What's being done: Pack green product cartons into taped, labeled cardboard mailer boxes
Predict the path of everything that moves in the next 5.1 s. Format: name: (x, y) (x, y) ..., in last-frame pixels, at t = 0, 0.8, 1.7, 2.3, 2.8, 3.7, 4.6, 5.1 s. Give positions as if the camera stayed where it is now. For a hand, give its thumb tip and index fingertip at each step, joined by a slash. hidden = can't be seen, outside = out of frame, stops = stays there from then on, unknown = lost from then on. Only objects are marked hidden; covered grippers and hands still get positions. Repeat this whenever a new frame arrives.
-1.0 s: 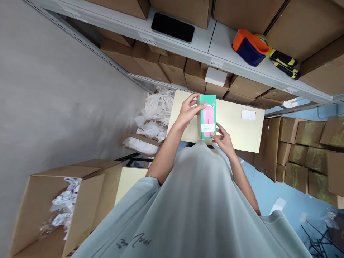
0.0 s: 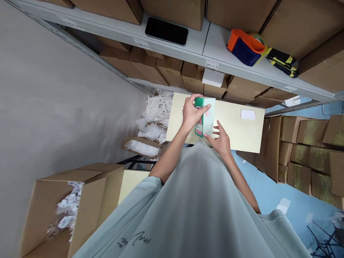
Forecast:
green product carton: (205, 118) (214, 119) (178, 116) (177, 107) stops
right hand: (203, 134)/(216, 120) (221, 128)/(227, 114) (181, 111)/(185, 105) (180, 104)/(188, 97) (156, 143)/(157, 137) outside outside outside/(96, 257)

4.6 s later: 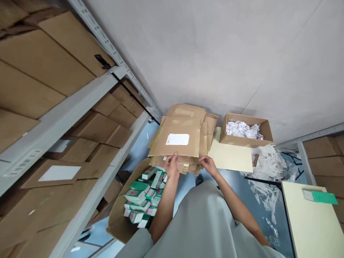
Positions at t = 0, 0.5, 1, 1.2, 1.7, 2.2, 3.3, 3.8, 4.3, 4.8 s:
brown cardboard mailer box with white label: (177, 138) (228, 131) (335, 213) outside outside outside outside outside outside outside
left hand: (176, 152)/(173, 157) (216, 144)/(213, 141) (318, 193)/(315, 187) (336, 211)/(333, 207) (343, 224)/outside outside outside outside outside (336, 230)/(327, 218)
right hand: (198, 159)/(200, 161) (279, 172)/(276, 170) outside outside outside outside outside outside outside outside

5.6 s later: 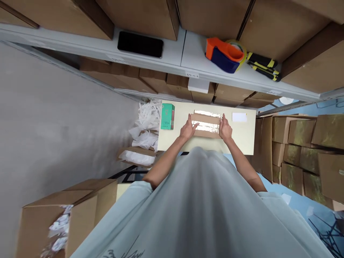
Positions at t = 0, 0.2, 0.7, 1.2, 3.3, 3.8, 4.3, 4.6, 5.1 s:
orange and blue tape dispenser: (225, 55) (225, 55) (220, 50) (220, 59) (209, 144) (202, 132) (204, 129) stops
left hand: (197, 124)/(190, 115) (196, 123)/(188, 113) (214, 78)/(216, 53) (208, 95)/(208, 84) (184, 130)/(184, 131) (187, 126)/(187, 127) (181, 121)/(181, 123) (182, 123)/(182, 124) (191, 121)/(185, 118)
right hand: (221, 121)/(223, 115) (219, 121)/(221, 115) (223, 64)/(229, 51) (219, 75)/(221, 68) (211, 153)/(215, 148) (203, 140)/(210, 138) (206, 134)/(213, 134) stops

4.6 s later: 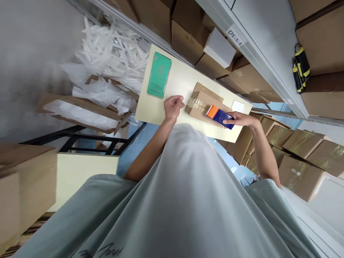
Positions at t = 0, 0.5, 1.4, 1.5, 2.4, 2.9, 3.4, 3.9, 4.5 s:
brown cardboard mailer box with white label: (203, 104) (205, 105) (208, 108) (208, 109) (211, 110) (215, 116) (215, 116) (215, 115) (213, 111)
orange and blue tape dispenser: (220, 117) (222, 117) (249, 130) (247, 131) (256, 114) (262, 103) (280, 43) (283, 47) (283, 47)
left hand: (183, 97)/(181, 98) (195, 98)/(185, 91) (198, 123)/(203, 93) (198, 123)/(204, 93) (200, 125)/(203, 94) (235, 128)/(253, 106) (254, 108)/(265, 70) (201, 107)/(191, 98) (202, 105)/(197, 101)
right hand: (222, 123)/(223, 124) (223, 126)/(225, 127) (249, 133)/(245, 132) (248, 133)/(244, 131) unknown

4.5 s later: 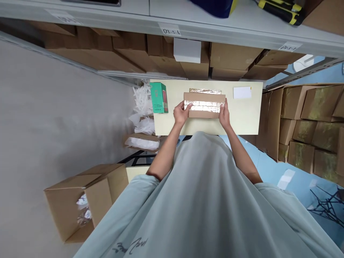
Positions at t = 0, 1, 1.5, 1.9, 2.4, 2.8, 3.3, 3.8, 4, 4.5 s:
brown cardboard mailer box with white label: (204, 104) (198, 105) (196, 101) (197, 102) (198, 106) (197, 105) (194, 118) (126, 186) (117, 207) (113, 214)
left hand: (191, 103)/(189, 102) (175, 108)/(181, 117) unknown
right hand: (222, 103)/(225, 97) (213, 115)/(219, 118) (216, 101)/(215, 104) (223, 106)/(215, 111) (208, 112)/(218, 101) (208, 115)/(213, 108) (216, 124)/(215, 124) (138, 182)/(143, 177) (117, 199)/(121, 195) (69, 219)/(74, 212)

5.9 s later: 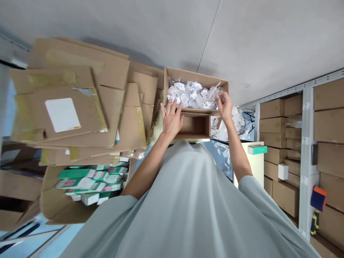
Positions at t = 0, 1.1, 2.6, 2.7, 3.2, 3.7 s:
clear plastic wrap piece: (215, 94) (231, 86) (191, 125) (192, 125) (187, 125) (187, 125)
left hand: (183, 117)/(183, 103) (195, 100)/(195, 94) (185, 132)/(188, 130) (185, 133)/(188, 130) (175, 101)/(180, 94) (171, 97)/(177, 94)
right hand: (218, 94)/(214, 93) (235, 84)/(230, 79) (201, 129)/(198, 126) (203, 129)/(201, 127) (189, 96)/(187, 95) (178, 94)/(178, 92)

